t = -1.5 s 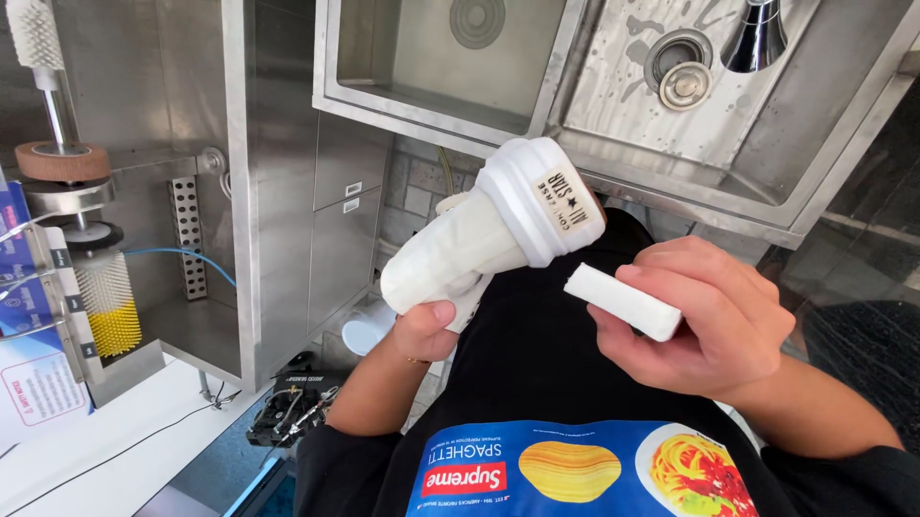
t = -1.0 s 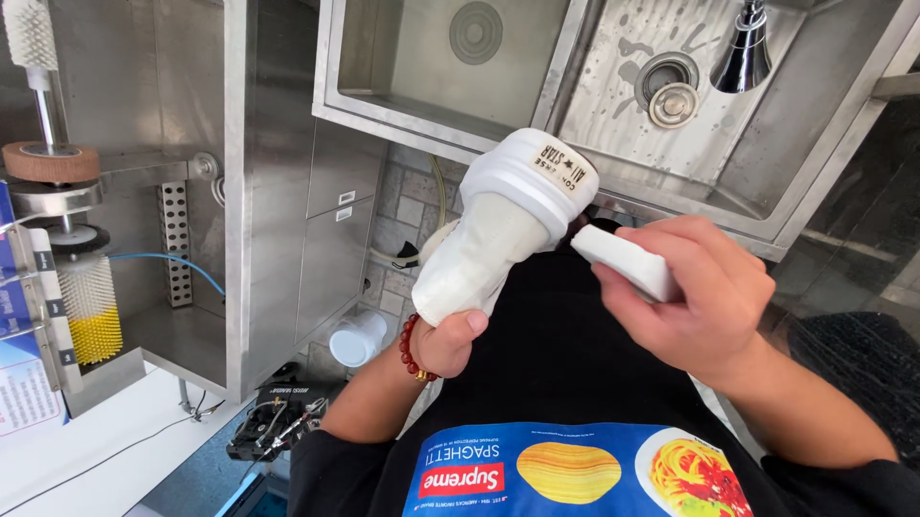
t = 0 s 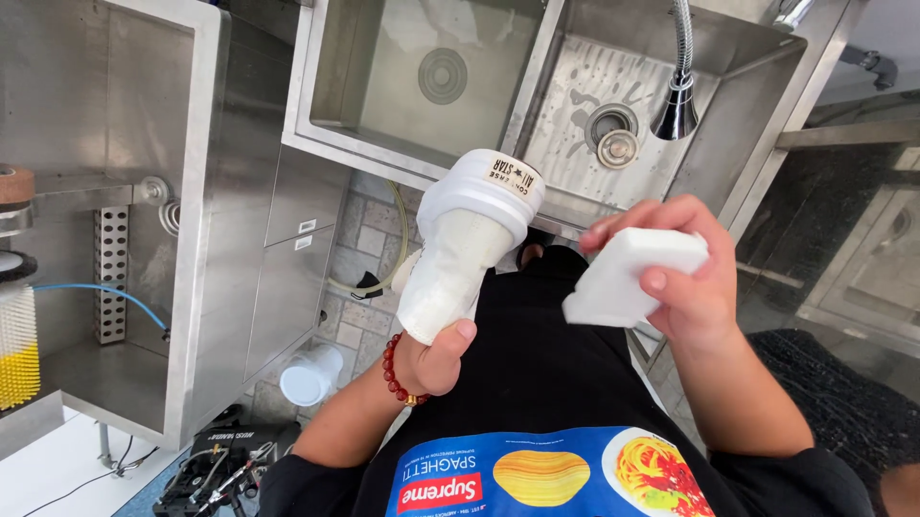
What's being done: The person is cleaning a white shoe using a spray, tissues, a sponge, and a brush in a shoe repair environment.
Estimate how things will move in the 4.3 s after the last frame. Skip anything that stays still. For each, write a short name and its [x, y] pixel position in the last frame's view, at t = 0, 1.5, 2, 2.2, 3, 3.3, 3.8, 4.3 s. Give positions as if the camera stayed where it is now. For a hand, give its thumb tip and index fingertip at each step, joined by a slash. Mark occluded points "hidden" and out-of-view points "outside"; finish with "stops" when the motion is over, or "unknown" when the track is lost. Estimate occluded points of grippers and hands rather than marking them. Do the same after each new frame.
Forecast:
white high-top sneaker: [467, 241] [487, 274] [488, 273] [490, 273] [492, 273] [490, 268] [488, 268] [491, 261]
white sponge block: [632, 276] [552, 312] [559, 305] [562, 297] [537, 320] [558, 294] [562, 286] [633, 278]
left hand: [465, 325]/[478, 260] [519, 366]/[527, 360] [517, 366]/[535, 340] [516, 367]/[535, 326] [506, 370]/[531, 310] [507, 371]/[533, 311] [505, 370]/[529, 308] [470, 366]/[491, 285]
right hand: [651, 275]/[653, 247] [560, 310]/[548, 284] [568, 301]/[562, 278] [572, 289]/[563, 266] [560, 320]/[541, 308] [559, 282]/[563, 264] [566, 279]/[565, 250] [602, 283]/[652, 235]

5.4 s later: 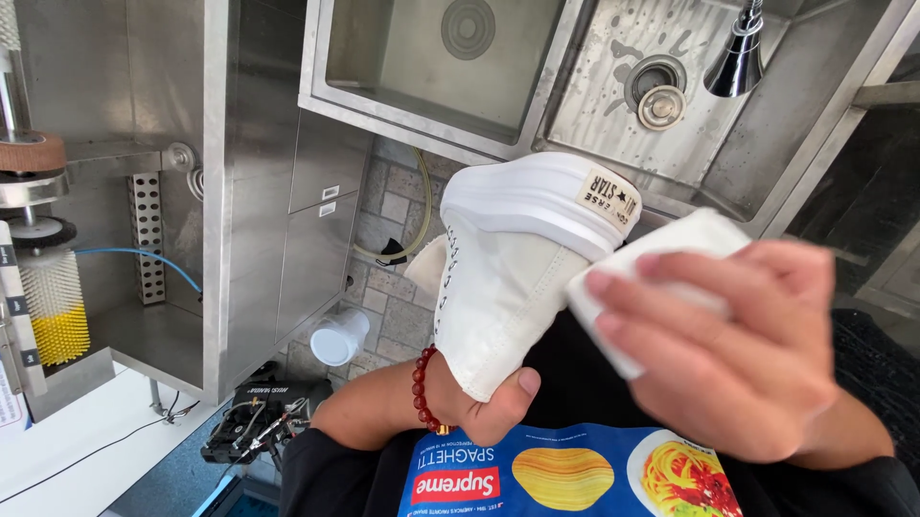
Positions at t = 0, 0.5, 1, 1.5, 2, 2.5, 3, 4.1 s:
white high-top sneaker: [520, 263] [515, 258] [504, 244] [452, 206] [355, 187] [331, 211] [279, 250] [289, 342]
white sponge block: [654, 280] [600, 327] [658, 297] [711, 162] [671, 115] [650, 106] [621, 84] hidden
left hand: [529, 379]/[558, 307] [530, 377]/[558, 327] [501, 350]/[526, 278] [383, 242]/[436, 181] [272, 213]/[314, 150] [243, 230]/[283, 170] [209, 296]/[225, 228] [272, 384]/[264, 333]
right hand: [646, 309]/[623, 306] [607, 322]/[612, 309] [629, 291]/[671, 252] [705, 152]/[744, 132] [685, 114]/[705, 111] [662, 109]/[687, 99] [630, 107]/[650, 95] outside

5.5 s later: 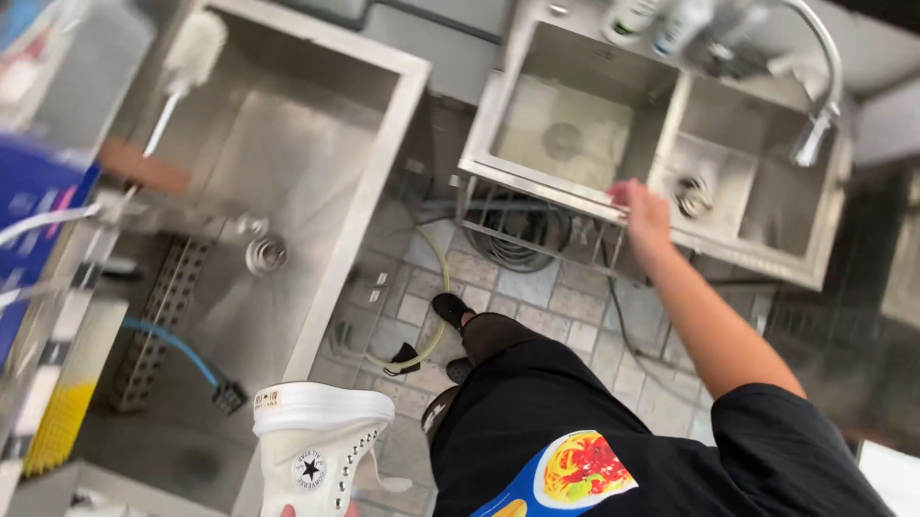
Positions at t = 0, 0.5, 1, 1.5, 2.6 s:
white high-top sneaker: hidden [382, 339] [535, 285] [563, 271] [603, 266]
right hand: [622, 185]/[605, 196] outside/[897, 286] [710, 69]/[725, 50] [710, 88]/[731, 62] [735, 187]/[730, 188]

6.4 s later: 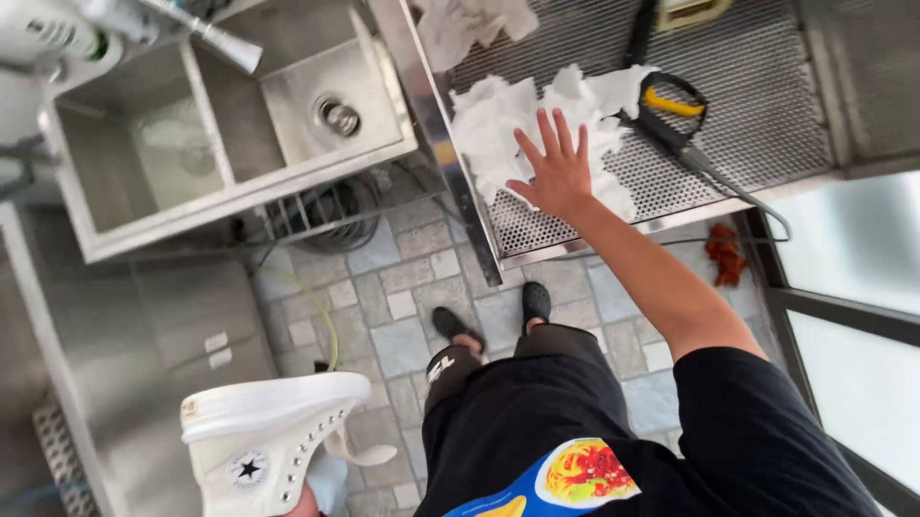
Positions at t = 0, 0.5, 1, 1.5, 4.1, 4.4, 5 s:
white high-top sneaker: hidden hidden [340, 460] [356, 459] outside outside outside
small piece of white tissue: [614, 197] [614, 197] [635, 187] [638, 212] hidden hidden hidden
right hand: [510, 187]/[518, 132] [549, 205]/[565, 161] [649, 173]/[640, 163] [649, 187]/[651, 189] [176, 444]/[197, 428] outside outside

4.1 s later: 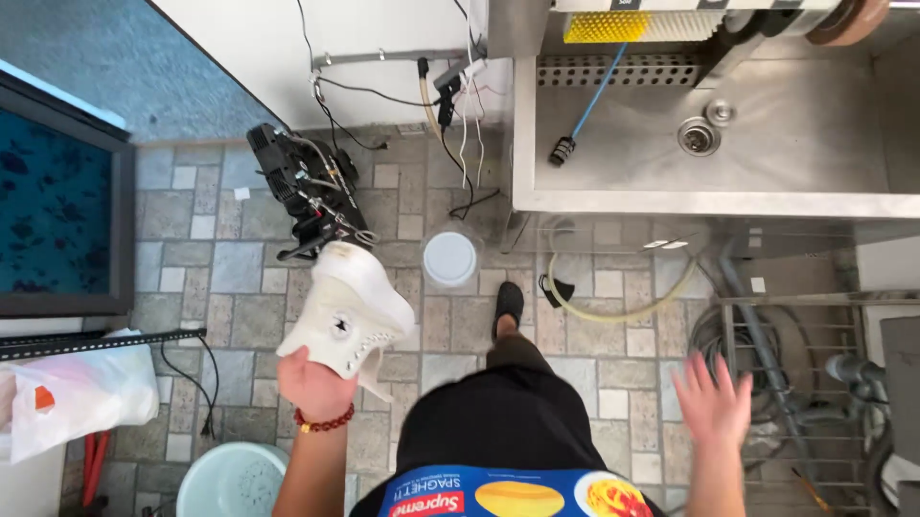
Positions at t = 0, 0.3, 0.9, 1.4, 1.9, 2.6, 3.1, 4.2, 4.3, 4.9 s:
white high-top sneaker: [348, 309] [326, 229] [241, 132] [276, 74] [417, 90] [535, 138] [581, 83] [588, 71] stops
blue spray gun with white bottle: hidden hidden hidden outside [591, 289] [657, 374] [636, 361] [633, 370] stops
left hand: [301, 354]/[328, 299] [275, 259]/[297, 207] [173, 152]/[214, 124] [229, 77]/[270, 65] [396, 83]/[425, 80] [542, 135]/[537, 143] [573, 142]/[567, 134] [578, 126]/[572, 120] [580, 126]/[576, 120] [581, 124]/[579, 117]
right hand: [747, 383]/[718, 363] [729, 150]/[672, 120] outside outside [549, 300]/[561, 305] [636, 399]/[664, 378] [640, 391]/[656, 367] stops

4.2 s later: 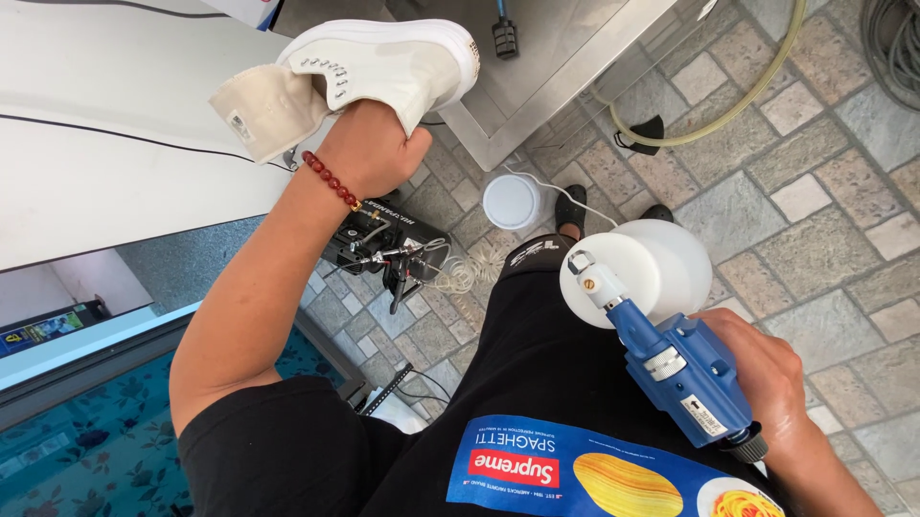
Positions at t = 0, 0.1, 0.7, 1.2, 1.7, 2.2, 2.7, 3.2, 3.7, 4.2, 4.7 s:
white high-top sneaker: [377, 69] [376, 69] [375, 69] [378, 69] [382, 66] [387, 66] [385, 69] [388, 71] [388, 70] [380, 63] [280, 36]
left hand: [420, 130]/[417, 118] [421, 129]/[418, 116] [417, 130]/[417, 114] [418, 132]/[418, 119] [417, 129]/[420, 113] [419, 129]/[422, 110] [418, 131]/[424, 111] [415, 130]/[421, 114] [415, 130]/[423, 110] [410, 120]/[421, 95] [416, 112]/[406, 108]
right hand: [675, 364]/[687, 327] [676, 366]/[686, 327] [679, 359]/[690, 325] [679, 358]/[690, 326] [680, 360]/[690, 327] [680, 359]/[694, 326] [680, 351]/[693, 321] [678, 353]/[689, 321] [675, 351]/[687, 323] [675, 357]/[690, 318] [680, 397]/[689, 320]

